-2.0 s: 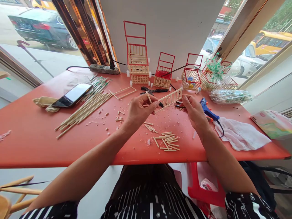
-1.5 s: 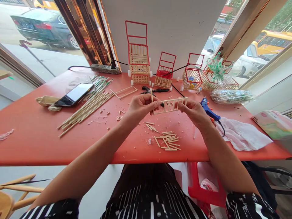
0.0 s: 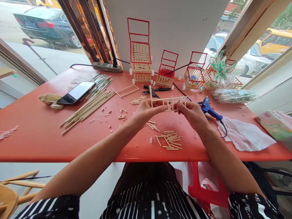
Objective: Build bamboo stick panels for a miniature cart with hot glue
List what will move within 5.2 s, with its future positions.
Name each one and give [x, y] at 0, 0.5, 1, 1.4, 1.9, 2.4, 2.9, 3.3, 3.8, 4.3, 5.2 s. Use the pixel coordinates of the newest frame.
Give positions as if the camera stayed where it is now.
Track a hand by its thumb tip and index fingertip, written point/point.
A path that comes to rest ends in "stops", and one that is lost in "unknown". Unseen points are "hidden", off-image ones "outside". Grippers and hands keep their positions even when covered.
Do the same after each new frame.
ladder-shaped bamboo stick panel: [169, 104] [167, 106] [167, 106] [167, 106] [172, 101] [175, 103] [175, 104] [175, 104] [175, 104] [175, 104] [172, 106]
left hand: [172, 106]/[168, 108] [172, 106]/[166, 112] [170, 107]/[165, 112] [170, 107]/[166, 112] [166, 102]/[161, 103] [168, 107]/[161, 109] [169, 108]/[161, 110] [168, 107]/[161, 110] [168, 108]/[162, 110] [170, 108]/[162, 110] [168, 107]/[166, 108]
right hand: [175, 102]/[173, 109] [173, 103]/[172, 110] [172, 104]/[172, 111] [173, 104]/[172, 110] [180, 100]/[177, 106] [175, 104]/[173, 108] [175, 104]/[174, 110] [175, 104]/[174, 110] [175, 104]/[174, 110] [175, 103]/[174, 111] [171, 107]/[169, 112]

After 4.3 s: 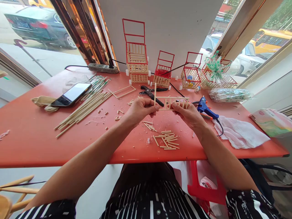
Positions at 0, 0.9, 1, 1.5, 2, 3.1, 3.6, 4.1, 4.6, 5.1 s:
ladder-shaped bamboo stick panel: [172, 103] [167, 106] [166, 106] [165, 108] [165, 107] [166, 109] [164, 111] [163, 111] stops
left hand: [166, 108]/[158, 110] [164, 107]/[162, 108] [165, 108]/[163, 109] [169, 109]/[162, 112] [166, 106]/[161, 107] [163, 105]/[155, 108] [161, 104]/[155, 104] [157, 109]/[152, 103] [150, 111]/[149, 108] [144, 122]/[144, 123]
right hand: [171, 103]/[171, 111] [167, 107]/[166, 111] [167, 107]/[166, 111] [166, 108]/[165, 113] [167, 107]/[166, 113] [169, 105]/[169, 112] [170, 104]/[172, 106] [172, 107]/[173, 103] stops

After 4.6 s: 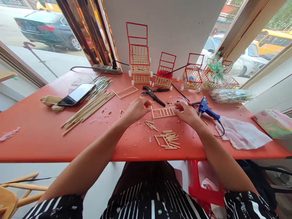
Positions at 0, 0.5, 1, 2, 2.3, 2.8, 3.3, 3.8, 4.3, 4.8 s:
short bamboo stick: hidden hidden [162, 109] [164, 109] [165, 109] [163, 108] [165, 108] [150, 94] stops
left hand: [151, 111]/[150, 108] [145, 122]/[146, 123] [160, 115]/[158, 113] [170, 115]/[165, 111] [170, 113]/[164, 111] [165, 107]/[161, 104] [171, 112]/[165, 108] [154, 96]/[150, 95] [153, 94]/[149, 94] [156, 97]/[152, 96]
right hand: [173, 110]/[173, 105] [174, 109]/[173, 105] [165, 109]/[165, 110] [160, 114]/[164, 112] [164, 111]/[165, 114] [168, 105]/[171, 111] [163, 110]/[166, 113] [169, 108]/[172, 113] [168, 114]/[175, 114] [203, 103]/[205, 97]

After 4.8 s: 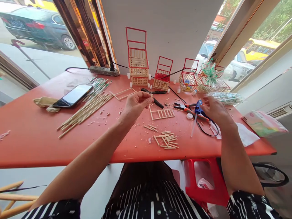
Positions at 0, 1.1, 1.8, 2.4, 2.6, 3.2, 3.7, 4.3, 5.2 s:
blue hot glue gun: [199, 109] [185, 95] [178, 102] [178, 102] [178, 102] [178, 102] [179, 103] [176, 105] [175, 105]
left hand: [156, 100]/[152, 98] [160, 100]/[155, 101] [156, 102]/[156, 102] [159, 102]/[156, 103] [159, 101]/[156, 103] [158, 103]/[156, 104] [159, 100]/[153, 99] [153, 94]/[149, 96] [154, 95]/[150, 98]
right hand: [199, 105]/[201, 99] [182, 101]/[178, 105] [177, 109]/[176, 113] [176, 109]/[177, 114] [177, 109]/[177, 114] [177, 109]/[177, 113] [177, 109]/[175, 113] [173, 112]/[173, 115] unknown

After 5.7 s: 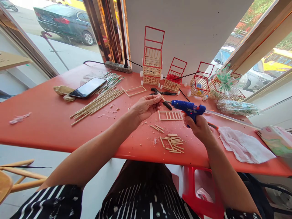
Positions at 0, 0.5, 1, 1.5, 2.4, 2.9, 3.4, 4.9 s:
short bamboo stick: [162, 98] [162, 98] [164, 100] [169, 107] [171, 110] [172, 113] [178, 111] [184, 108]
blue hot glue gun: [189, 109] [189, 108] [208, 109] [208, 114] stops
left hand: [165, 96]/[161, 98] [166, 95]/[161, 98] [168, 99]/[163, 100] [174, 110]/[168, 108] [177, 114]/[168, 113] [177, 119]/[167, 117] [171, 103]/[167, 104] [157, 110]/[158, 107]
right hand: [183, 116]/[183, 121] [183, 115]/[182, 117] [205, 115]/[206, 109] [212, 115]/[213, 112] [171, 113]/[172, 114] [170, 117]/[173, 119] [177, 112]/[179, 114] [183, 108]/[185, 109]

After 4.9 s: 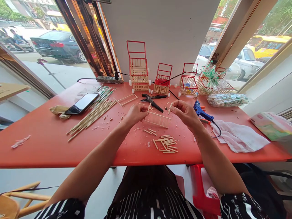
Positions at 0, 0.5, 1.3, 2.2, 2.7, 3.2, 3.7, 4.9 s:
ladder-shaped bamboo stick panel: [158, 120] [167, 108] [169, 106] [168, 105] [168, 105] [166, 108] stops
short bamboo stick: [170, 108] [164, 113] [163, 112] [162, 111] [160, 110] [158, 110] stops
left hand: [148, 114]/[148, 111] [164, 113]/[157, 112] [166, 112]/[159, 113] [166, 111]/[158, 112] [162, 109]/[154, 109] [158, 108]/[154, 109] [158, 106]/[154, 108] [161, 110]/[153, 115]
right hand: [169, 109]/[171, 109] [165, 112]/[167, 113] [164, 113]/[165, 115] [165, 110]/[166, 113] [182, 95]/[182, 97] [179, 96]/[175, 106] [174, 97]/[173, 107] [176, 97]/[172, 105]

